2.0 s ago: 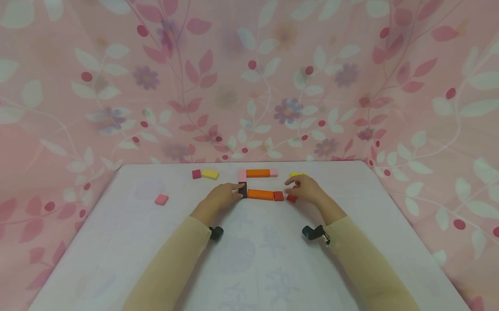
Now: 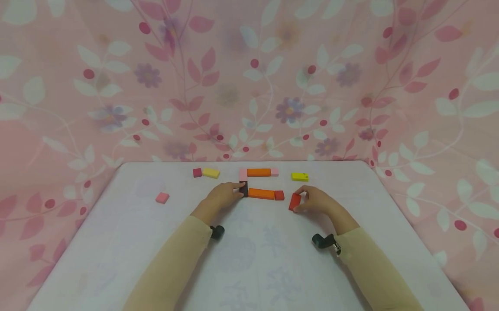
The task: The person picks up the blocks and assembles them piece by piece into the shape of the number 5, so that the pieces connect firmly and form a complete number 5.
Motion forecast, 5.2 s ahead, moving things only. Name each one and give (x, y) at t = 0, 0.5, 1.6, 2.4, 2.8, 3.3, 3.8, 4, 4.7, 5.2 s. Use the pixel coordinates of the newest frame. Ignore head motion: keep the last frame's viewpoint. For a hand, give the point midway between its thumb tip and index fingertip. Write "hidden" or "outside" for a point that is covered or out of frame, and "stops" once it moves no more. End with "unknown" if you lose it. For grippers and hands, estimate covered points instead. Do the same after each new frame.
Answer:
red rectangular block: (295, 202) (290, 208) (284, 209) stops
right hand: (293, 203) (288, 209) (283, 211) (283, 209) (284, 207) (287, 208) (284, 210) stops

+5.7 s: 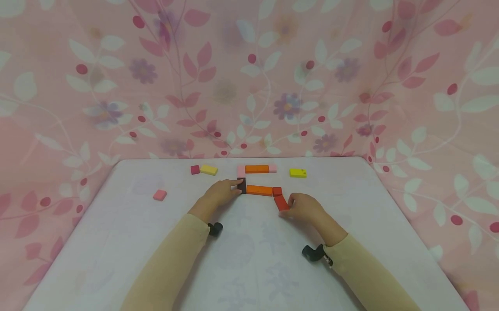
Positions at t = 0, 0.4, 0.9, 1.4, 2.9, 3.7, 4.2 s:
left hand: (240, 188) (240, 187) (240, 187) (240, 187) (240, 187) (231, 184) (213, 172)
right hand: (284, 213) (285, 213) (284, 209) (279, 206) (281, 206) (292, 193) (297, 175)

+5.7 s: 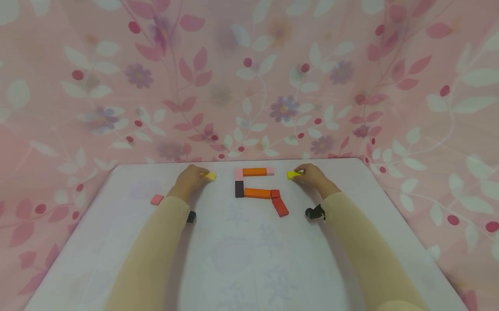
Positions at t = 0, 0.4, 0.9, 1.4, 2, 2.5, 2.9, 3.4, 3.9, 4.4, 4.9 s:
bright yellow block: (296, 175) (296, 177) (298, 181) (297, 187) (294, 203) (286, 219) (282, 226) stops
pale yellow rectangular block: (210, 175) (210, 180) (211, 187) (214, 195) (227, 213) (242, 229) (250, 234) (257, 234) stops
left hand: (206, 177) (206, 183) (208, 191) (211, 199) (225, 217) (240, 234) (250, 239) (257, 239) (259, 239) (249, 239) (248, 239)
right hand: (293, 176) (294, 179) (296, 184) (296, 190) (292, 205) (283, 222) (279, 228) (277, 232) (277, 230) (281, 228) (281, 231)

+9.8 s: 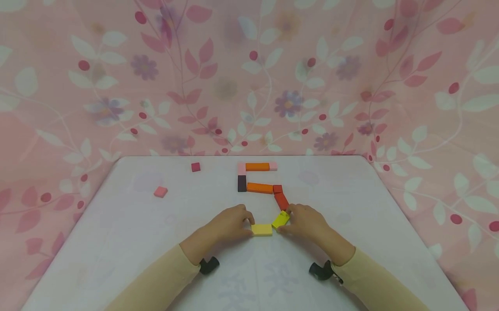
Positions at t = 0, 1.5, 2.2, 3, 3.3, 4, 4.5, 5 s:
crimson square block: (196, 167) (196, 167) (195, 165) (196, 166) (196, 168) (199, 175) (206, 183) (220, 198)
left hand: (252, 232) (212, 183) (198, 165) (193, 166) (194, 169) (197, 178) (205, 186) (220, 200)
right hand: (282, 225) (269, 229) stops

